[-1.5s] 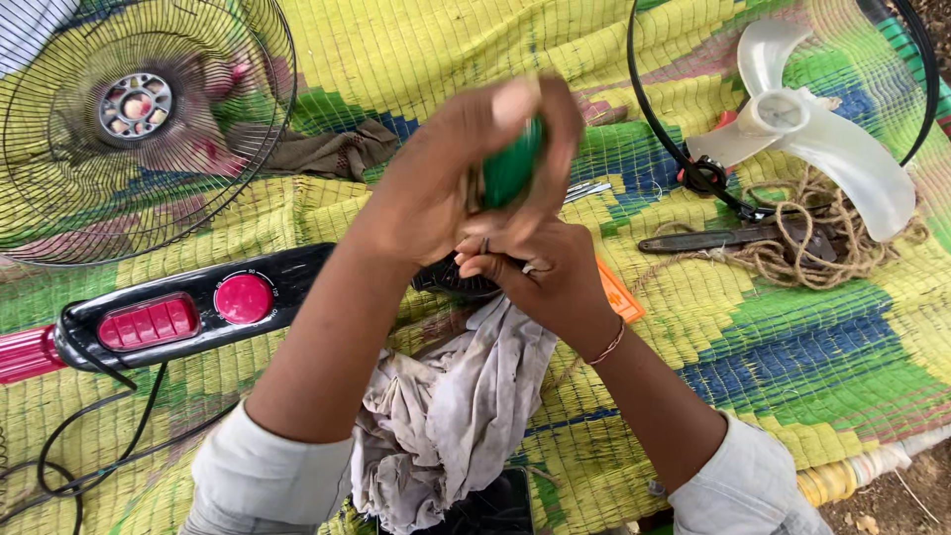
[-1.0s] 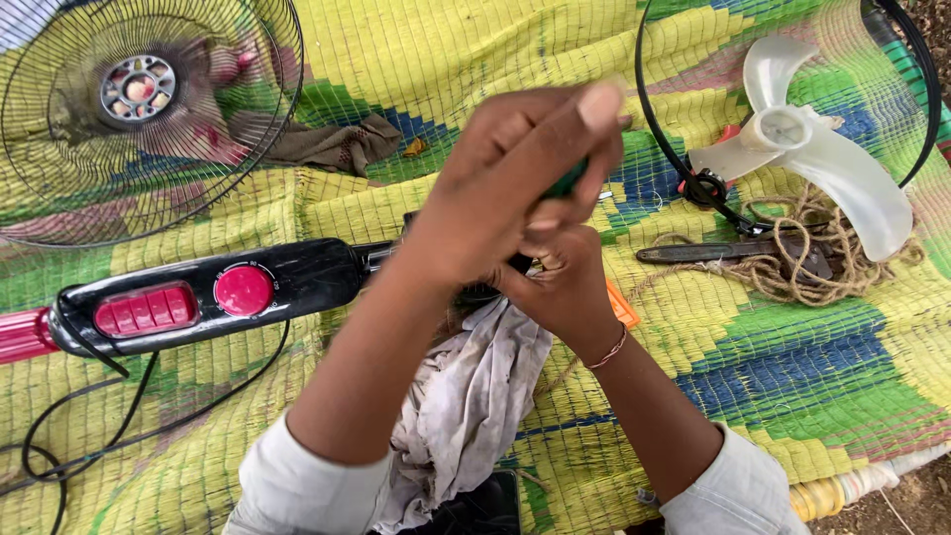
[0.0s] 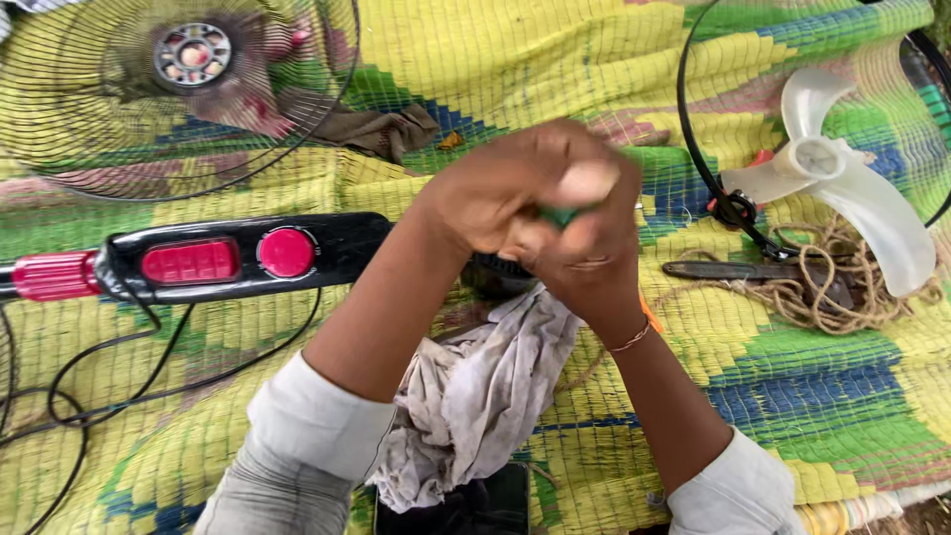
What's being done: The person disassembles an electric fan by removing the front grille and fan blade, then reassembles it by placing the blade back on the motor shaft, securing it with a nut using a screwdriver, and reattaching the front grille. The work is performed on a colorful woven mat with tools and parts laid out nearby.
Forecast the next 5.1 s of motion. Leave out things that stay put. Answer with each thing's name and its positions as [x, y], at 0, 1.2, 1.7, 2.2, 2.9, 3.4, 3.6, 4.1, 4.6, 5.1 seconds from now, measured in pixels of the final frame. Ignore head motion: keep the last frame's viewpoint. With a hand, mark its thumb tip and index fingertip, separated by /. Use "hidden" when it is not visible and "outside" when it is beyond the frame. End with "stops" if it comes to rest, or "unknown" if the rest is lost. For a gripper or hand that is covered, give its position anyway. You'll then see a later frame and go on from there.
green-handled screwdriver: [556, 218] [591, 144] [579, 160] [574, 104] [544, 125] [767, 110] [751, 109] [609, 154] [526, 217] [526, 224]
black fan motor head on stand: [498, 270] [498, 270] [498, 270] [498, 270] [498, 270] [526, 224] [527, 218] [528, 229] [530, 251] [531, 250]
left hand: [606, 162]/[591, 236] [616, 45]/[631, 168] [586, 73]/[609, 99] [560, 56]/[576, 127] [530, 78]/[574, 102] [535, 163]/[549, 167] [537, 170]/[556, 171] [518, 236]/[573, 149] [537, 271]/[574, 129] [540, 272]/[574, 126]
right hand: [529, 240]/[541, 223] [514, 218]/[544, 221] [512, 215]/[534, 220] [527, 221]/[528, 207] [518, 215]/[526, 208] [634, 195]/[644, 179] [648, 195]/[659, 173] [577, 225]/[595, 200] [564, 251]/[577, 225] [560, 253]/[578, 236]

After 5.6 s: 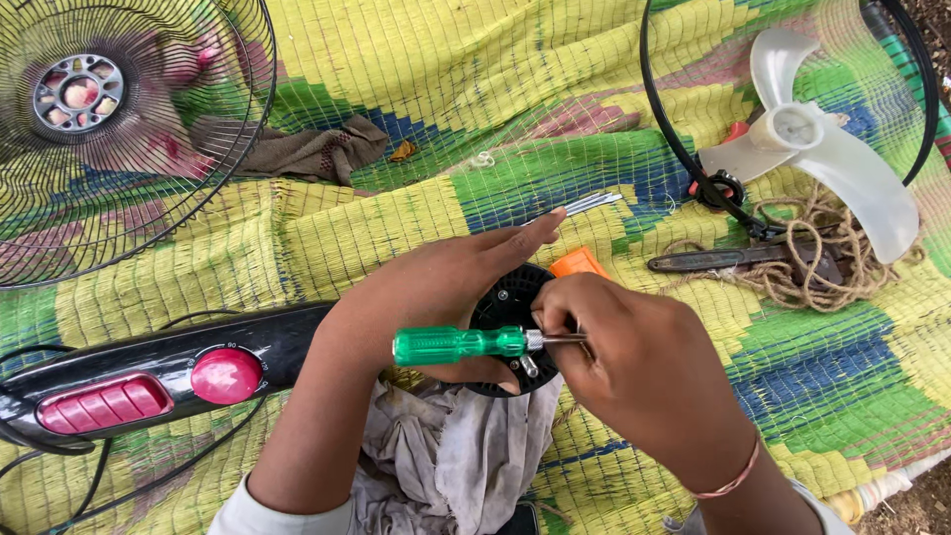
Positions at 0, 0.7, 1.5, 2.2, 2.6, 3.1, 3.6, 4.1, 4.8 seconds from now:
green-handled screwdriver: [490, 343] [733, 213] [741, 317] [717, 358] [687, 321] [609, 293] [608, 273] [651, 287] [610, 299]
black fan motor head on stand: [505, 327] [508, 313] [503, 314] [501, 299] [499, 291] [522, 321] [503, 303] stops
left hand: [508, 396]/[550, 210] [494, 327]/[544, 241] [490, 314]/[531, 241] [524, 269]/[512, 226] [512, 227]/[493, 213] [613, 370]/[592, 230] [553, 288]/[558, 265] [555, 288]/[574, 270] [535, 287]/[555, 278]
right hand: [555, 337]/[561, 315] [677, 242]/[657, 247] [736, 344]/[747, 269] [668, 400]/[708, 322] [614, 333]/[631, 289] [558, 317]/[571, 287] [562, 301]/[574, 244] [574, 340]/[605, 230] [585, 317]/[598, 258]

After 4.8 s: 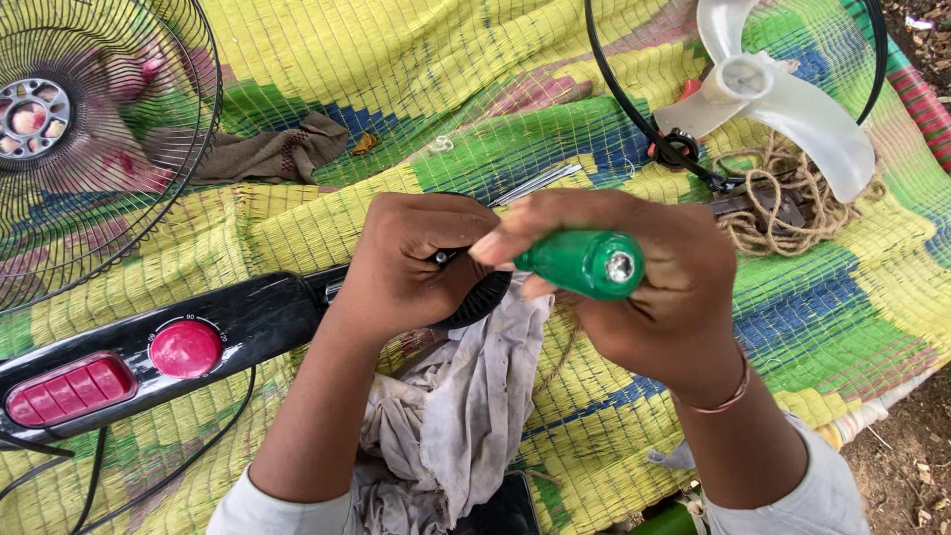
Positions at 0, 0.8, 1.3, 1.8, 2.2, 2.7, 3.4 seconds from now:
green-handled screwdriver: [557, 260] [569, 272] [551, 258] [550, 214] [481, 164] [483, 187] [470, 188]
black fan motor head on stand: [464, 282] [453, 281] [456, 277] [452, 281] [445, 276] [451, 280] [449, 273]
left hand: [491, 259]/[507, 247] [485, 261]/[510, 246] [467, 256]/[503, 239] [476, 254]/[495, 242] [461, 252]/[482, 240] [467, 250]/[472, 239] [467, 249]/[485, 230]
right hand: [528, 278]/[533, 217] [520, 280]/[591, 212] [495, 257]/[569, 208] [539, 229]/[489, 160] [440, 247]/[440, 83] [425, 226]/[439, 108] [450, 243]/[391, 56]

